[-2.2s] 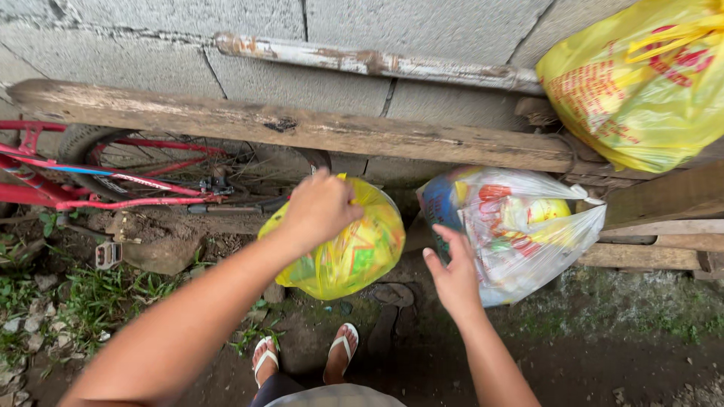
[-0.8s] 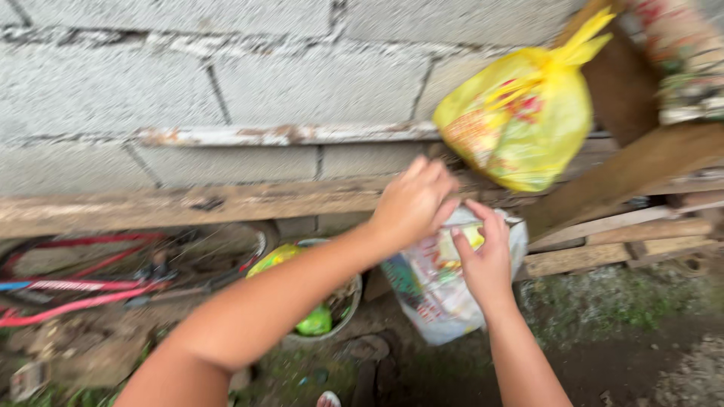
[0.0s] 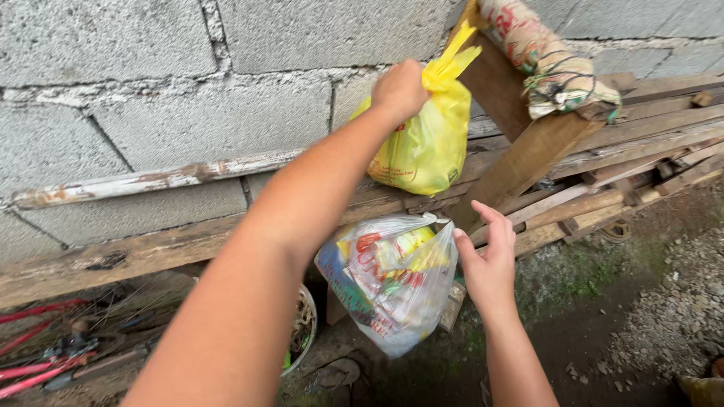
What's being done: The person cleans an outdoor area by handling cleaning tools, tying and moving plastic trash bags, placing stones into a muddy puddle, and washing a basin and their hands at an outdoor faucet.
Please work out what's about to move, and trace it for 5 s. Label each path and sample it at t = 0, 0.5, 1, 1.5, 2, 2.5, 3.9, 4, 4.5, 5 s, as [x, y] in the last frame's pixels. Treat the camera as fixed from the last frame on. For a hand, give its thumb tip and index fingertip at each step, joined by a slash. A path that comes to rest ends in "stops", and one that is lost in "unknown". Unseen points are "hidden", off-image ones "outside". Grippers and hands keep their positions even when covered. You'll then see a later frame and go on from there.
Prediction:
knotted yellow trash bag with red print: [421, 133] [382, 243] [298, 321] [291, 292] [293, 292] [293, 292] [293, 292] [293, 292] hidden hidden
left hand: [431, 93]/[419, 83] [390, 170]/[384, 156] [301, 300]/[306, 292] [298, 313]/[289, 299] [235, 378]/[215, 353] outside outside outside outside outside
right hand: [456, 234]/[473, 205] [408, 301]/[461, 255] [321, 393]/[331, 345] [320, 377]/[322, 336] [269, 388]/[266, 346] outside outside outside outside outside

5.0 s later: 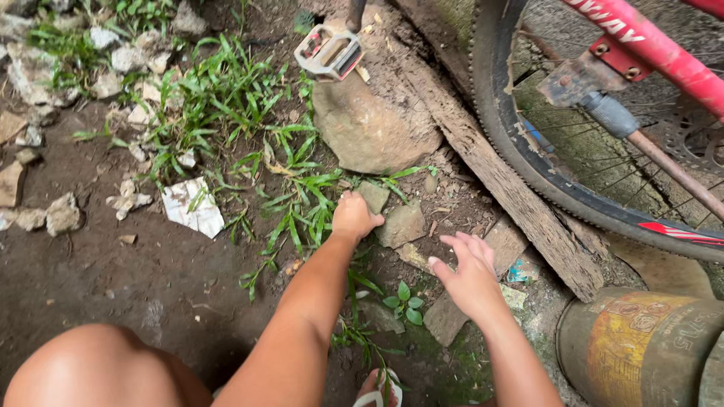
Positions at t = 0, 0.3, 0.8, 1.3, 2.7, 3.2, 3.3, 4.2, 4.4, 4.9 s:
rounded greenish-gray stone: [370, 197] [372, 193] [360, 198] [322, 233] [326, 234] [331, 233] [326, 236] [100, 318] hidden hidden
jagged muddy brown stone: [402, 224] [402, 224] [402, 224] [402, 224] [390, 214] [436, 217] [444, 223] [370, 234] [233, 260] hidden
left hand: [383, 219]/[359, 200] [385, 213]/[355, 191] [368, 212]/[344, 195] [330, 243]/[306, 232] [335, 254]/[314, 237] [339, 255]/[317, 224] [335, 256]/[312, 228] [100, 328]/[77, 303] unknown
right hand: [432, 260]/[445, 236] [433, 263]/[445, 239] [418, 255]/[430, 230] [415, 239]/[426, 220] [405, 231]/[406, 208] [439, 234]/[458, 203] [449, 234]/[473, 205] [381, 247]/[433, 211] [215, 279]/[374, 166] unknown

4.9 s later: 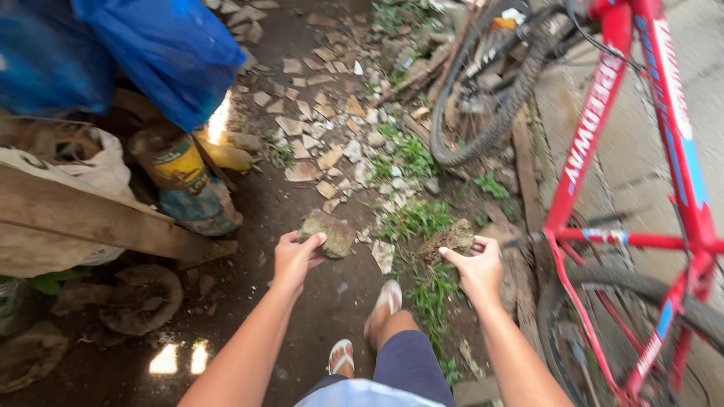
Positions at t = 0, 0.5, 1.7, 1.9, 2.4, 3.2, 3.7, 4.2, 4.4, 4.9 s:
rounded greenish-gray stone: [328, 233] [346, 129] outside outside outside outside outside outside outside outside
jagged muddy brown stone: [446, 241] [446, 135] outside outside outside outside outside outside outside outside
left hand: [321, 236]/[305, 232] [343, 129]/[332, 137] outside outside outside outside outside outside outside outside
right hand: [442, 249]/[473, 237] [447, 139]/[469, 131] outside outside outside outside outside outside outside outside

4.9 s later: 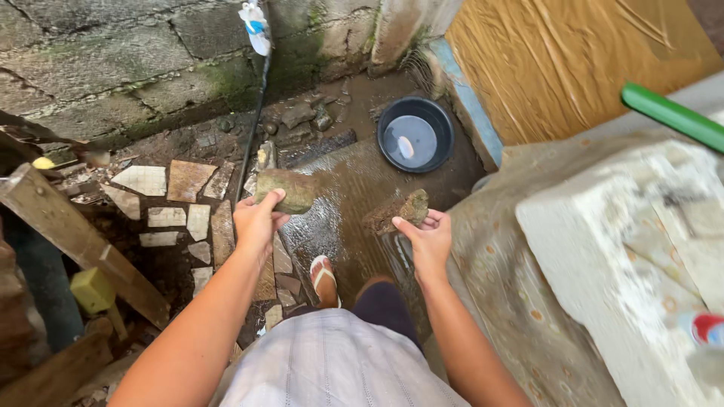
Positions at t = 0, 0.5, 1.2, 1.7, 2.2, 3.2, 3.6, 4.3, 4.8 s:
rounded greenish-gray stone: [285, 190] [272, 122] [312, 72] [320, 99] [324, 103] [323, 109] [327, 109] [339, 108] [342, 110]
jagged muddy brown stone: [398, 213] [380, 104] [384, 60] [368, 91] [362, 107] stops
left hand: [279, 192]/[266, 197] [267, 126]/[254, 141] [309, 72]/[296, 88] [320, 100]/[308, 109] [325, 103]/[312, 104] [325, 112]/[309, 113] [328, 111]/[314, 113] [340, 107]/[327, 109] [344, 110]/[327, 105]
right hand: [398, 219]/[423, 209] [380, 110]/[403, 102] [388, 64]/[406, 57] [369, 92]/[382, 89] [358, 110]/[374, 107] [352, 108]/[371, 102] [359, 103]/[367, 99] [373, 95]/[380, 92] [366, 96]/[373, 91]

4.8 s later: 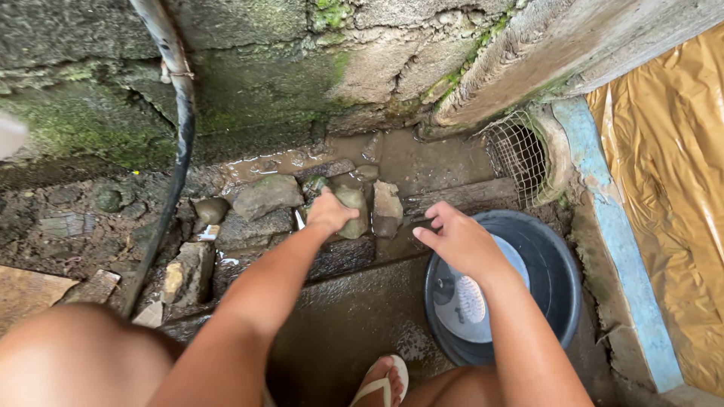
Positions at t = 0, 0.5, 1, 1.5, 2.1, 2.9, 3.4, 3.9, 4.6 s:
left hand: [356, 213]/[324, 190] [349, 208]/[343, 198] [311, 242]/[303, 236] outside unknown
right hand: [416, 233]/[431, 217] [414, 224]/[429, 210] [395, 210]/[403, 193] [244, 177]/[250, 191] [84, 140]/[86, 134] [214, 119]/[211, 121] [162, 106]/[146, 145] [184, 89]/[166, 106] [107, 94]/[104, 111]

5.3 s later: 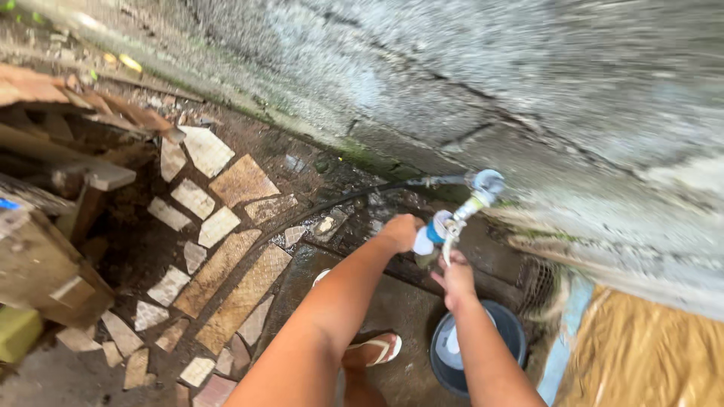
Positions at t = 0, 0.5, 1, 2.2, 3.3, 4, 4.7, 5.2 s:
left hand: [421, 237]/[421, 232] [422, 241]/[432, 226] [436, 239]/[440, 226] [435, 255]/[421, 215] [458, 269]/[484, 235] [467, 326]/[490, 314] [446, 308]/[452, 285] [471, 310]/[464, 298]
right hand: [444, 258]/[441, 250] [490, 338]/[488, 324] [490, 361]/[485, 349] [535, 335]/[528, 320] [532, 360]/[529, 348] outside [434, 400]/[436, 399] [453, 391]/[445, 387]

